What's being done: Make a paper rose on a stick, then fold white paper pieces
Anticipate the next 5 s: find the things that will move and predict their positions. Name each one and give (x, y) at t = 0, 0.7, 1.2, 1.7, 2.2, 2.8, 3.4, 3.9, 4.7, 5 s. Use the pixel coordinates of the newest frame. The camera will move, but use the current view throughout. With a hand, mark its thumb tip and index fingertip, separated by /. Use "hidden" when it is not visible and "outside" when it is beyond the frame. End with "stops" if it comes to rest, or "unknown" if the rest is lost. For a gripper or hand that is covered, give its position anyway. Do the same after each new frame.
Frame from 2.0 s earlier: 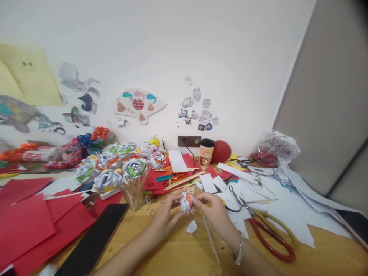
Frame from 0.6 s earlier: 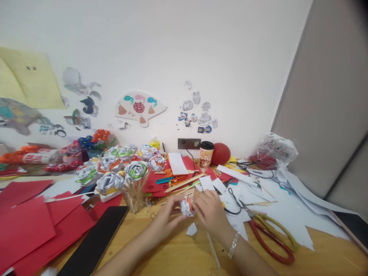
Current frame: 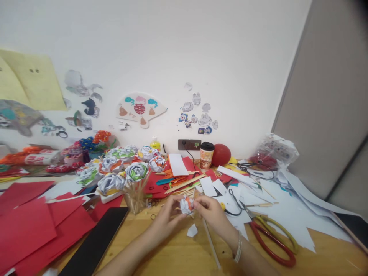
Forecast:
right hand: (193, 201)/(193, 210) (194, 202)/(193, 212) (194, 206)/(193, 211) (194, 206)/(193, 210) (193, 205)/(191, 210) (192, 205)/(191, 209) (194, 206)/(193, 210) (193, 208)/(192, 211) (192, 208)/(193, 210) (197, 199)/(194, 200)

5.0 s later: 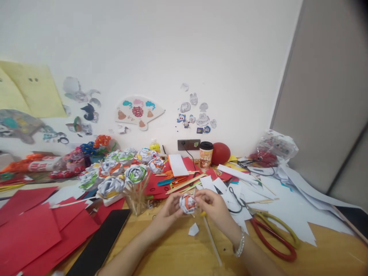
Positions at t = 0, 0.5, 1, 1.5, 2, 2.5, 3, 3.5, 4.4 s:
white and orange paper rose: (187, 203) (186, 208) (185, 210) (185, 205) (184, 209) stops
left hand: (184, 209)/(184, 198) (180, 205)/(187, 197) (181, 204)/(188, 201) (180, 204)/(185, 194) (180, 202)/(186, 199) (182, 204)/(187, 201) (183, 205)/(185, 208) stops
right hand: (196, 198)/(194, 199) (194, 205)/(189, 205) (192, 207)/(191, 208) (195, 204)/(192, 206) (193, 206)/(190, 208) (190, 210)/(191, 211) stops

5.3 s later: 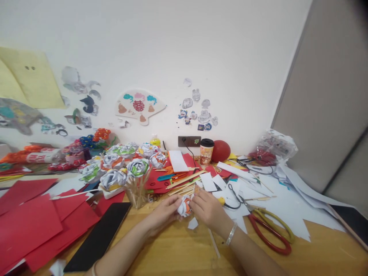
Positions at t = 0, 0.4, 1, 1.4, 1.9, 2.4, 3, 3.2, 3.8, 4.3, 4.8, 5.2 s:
left hand: (184, 200)/(186, 204) (184, 201)/(187, 205) (184, 200)/(188, 202) (185, 203)/(189, 204) (182, 201)/(188, 192) stops

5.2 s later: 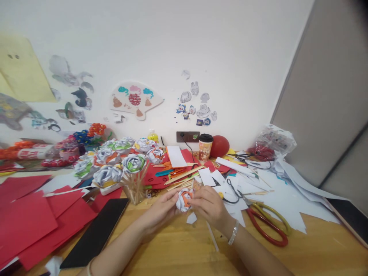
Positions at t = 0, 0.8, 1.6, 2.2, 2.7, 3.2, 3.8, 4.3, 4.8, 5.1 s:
white and orange paper rose: (184, 200) (184, 201) (184, 200) (183, 199) (183, 198) (184, 199) (181, 193) (182, 190) (178, 186) (181, 189)
left hand: (181, 195)/(187, 190) (182, 194)/(187, 196) (181, 195)/(187, 195) (181, 193)/(187, 195) (180, 194)/(187, 191) (181, 195)/(187, 190) (177, 191)/(180, 183) (175, 193)/(177, 182) (174, 188)/(174, 179) (178, 192)/(178, 182)
right hand: (193, 203)/(187, 204) (192, 201)/(191, 205) (189, 201)/(190, 202) (192, 201)/(192, 204) (195, 197)/(191, 199) (192, 197)/(193, 202) (193, 201)/(187, 199) (186, 204)/(182, 199) (198, 186)/(191, 188) (192, 192)/(186, 189)

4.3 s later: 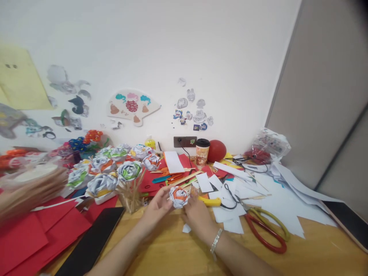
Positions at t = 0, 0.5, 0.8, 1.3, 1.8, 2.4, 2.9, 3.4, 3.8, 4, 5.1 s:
thin wooden stick: (189, 192) (190, 189) (188, 194) (187, 200) (186, 205) (188, 203) (186, 202) (186, 203) hidden hidden hidden
left hand: (172, 200)/(174, 188) (170, 195)/(171, 186) (175, 199)/(174, 189) (178, 200)/(176, 193) (181, 201)/(175, 194) (175, 196)/(174, 193) (176, 197)/(175, 193) (177, 198)/(176, 194) (180, 205)/(178, 196) (179, 203)/(177, 195) (184, 208)/(178, 194)
right hand: (184, 211)/(179, 206) (195, 193)/(188, 195) (189, 199)/(182, 196) (186, 201)/(184, 205) (183, 206)/(180, 207) (183, 203)/(185, 206) (184, 203)/(182, 205) (184, 203)/(182, 205) (184, 209)/(175, 212) (187, 208)/(177, 209) (183, 205)/(182, 207)

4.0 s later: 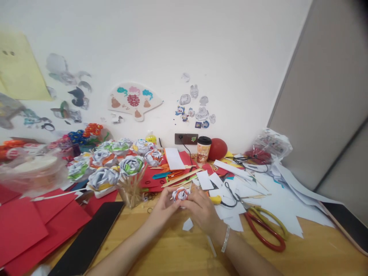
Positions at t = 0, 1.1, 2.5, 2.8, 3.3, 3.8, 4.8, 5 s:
left hand: (181, 199)/(178, 191) (185, 204)/(179, 190) stops
right hand: (188, 205)/(179, 206) (184, 201)/(183, 204) (184, 204)/(185, 207) (185, 205)/(187, 205) (185, 202)/(188, 202) (184, 203)/(185, 206) stops

